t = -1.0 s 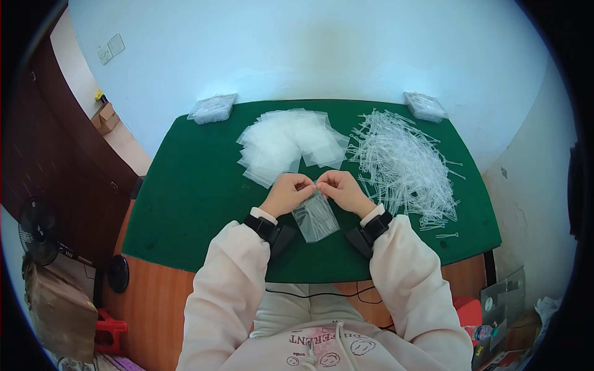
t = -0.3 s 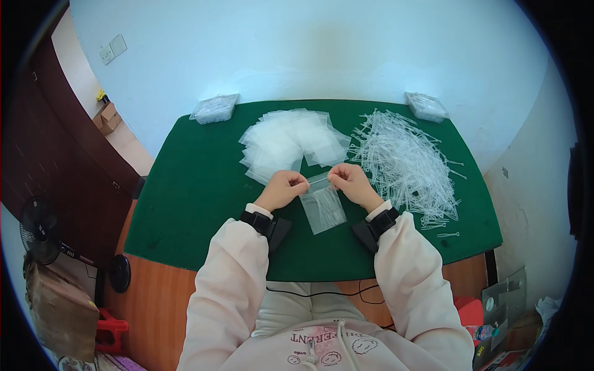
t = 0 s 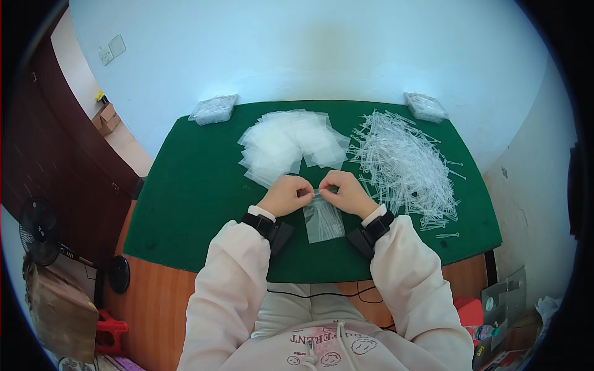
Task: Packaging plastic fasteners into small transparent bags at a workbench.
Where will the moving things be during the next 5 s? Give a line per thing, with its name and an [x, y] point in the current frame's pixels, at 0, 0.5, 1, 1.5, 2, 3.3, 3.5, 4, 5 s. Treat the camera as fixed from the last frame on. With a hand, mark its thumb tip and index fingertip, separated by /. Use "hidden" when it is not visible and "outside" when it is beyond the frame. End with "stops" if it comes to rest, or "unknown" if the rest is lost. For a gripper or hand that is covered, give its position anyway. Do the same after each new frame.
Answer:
small clear zip bag of plastic fasteners: [323, 217] [321, 216] [319, 210] [316, 208] [310, 215] [319, 215] [316, 211] [318, 224] [319, 219]
left hand: [312, 197]/[308, 195] [311, 195]/[307, 194] [307, 191]/[304, 189] [301, 187]/[304, 183] [303, 180]/[302, 178] [307, 195]/[304, 193] [302, 191]/[299, 190] [309, 200]/[307, 197] [309, 197]/[307, 195]

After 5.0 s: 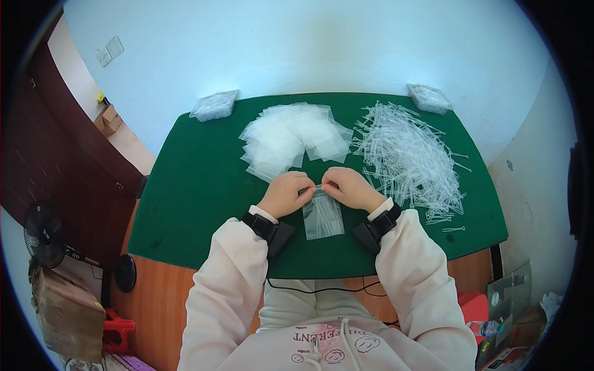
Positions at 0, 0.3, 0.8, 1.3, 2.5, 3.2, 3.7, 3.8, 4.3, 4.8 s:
small clear zip bag of plastic fasteners: [322, 214] [321, 207] [323, 214] [329, 186] [311, 201] [261, 163] [205, 132] stops
left hand: [312, 191]/[310, 190] [308, 188]/[304, 188] [311, 191]/[308, 190] [302, 184]/[300, 183] [305, 179]/[304, 182] [241, 149]/[244, 154] [192, 125]/[190, 131] [198, 124]/[193, 127] [200, 132]/[191, 128] [244, 317]/[245, 322]
right hand: [325, 188]/[328, 186] [334, 180]/[337, 179] [322, 190]/[324, 186] [338, 168]/[338, 171] [323, 183]/[322, 189] [323, 186]/[325, 189] [319, 194]/[321, 196] stops

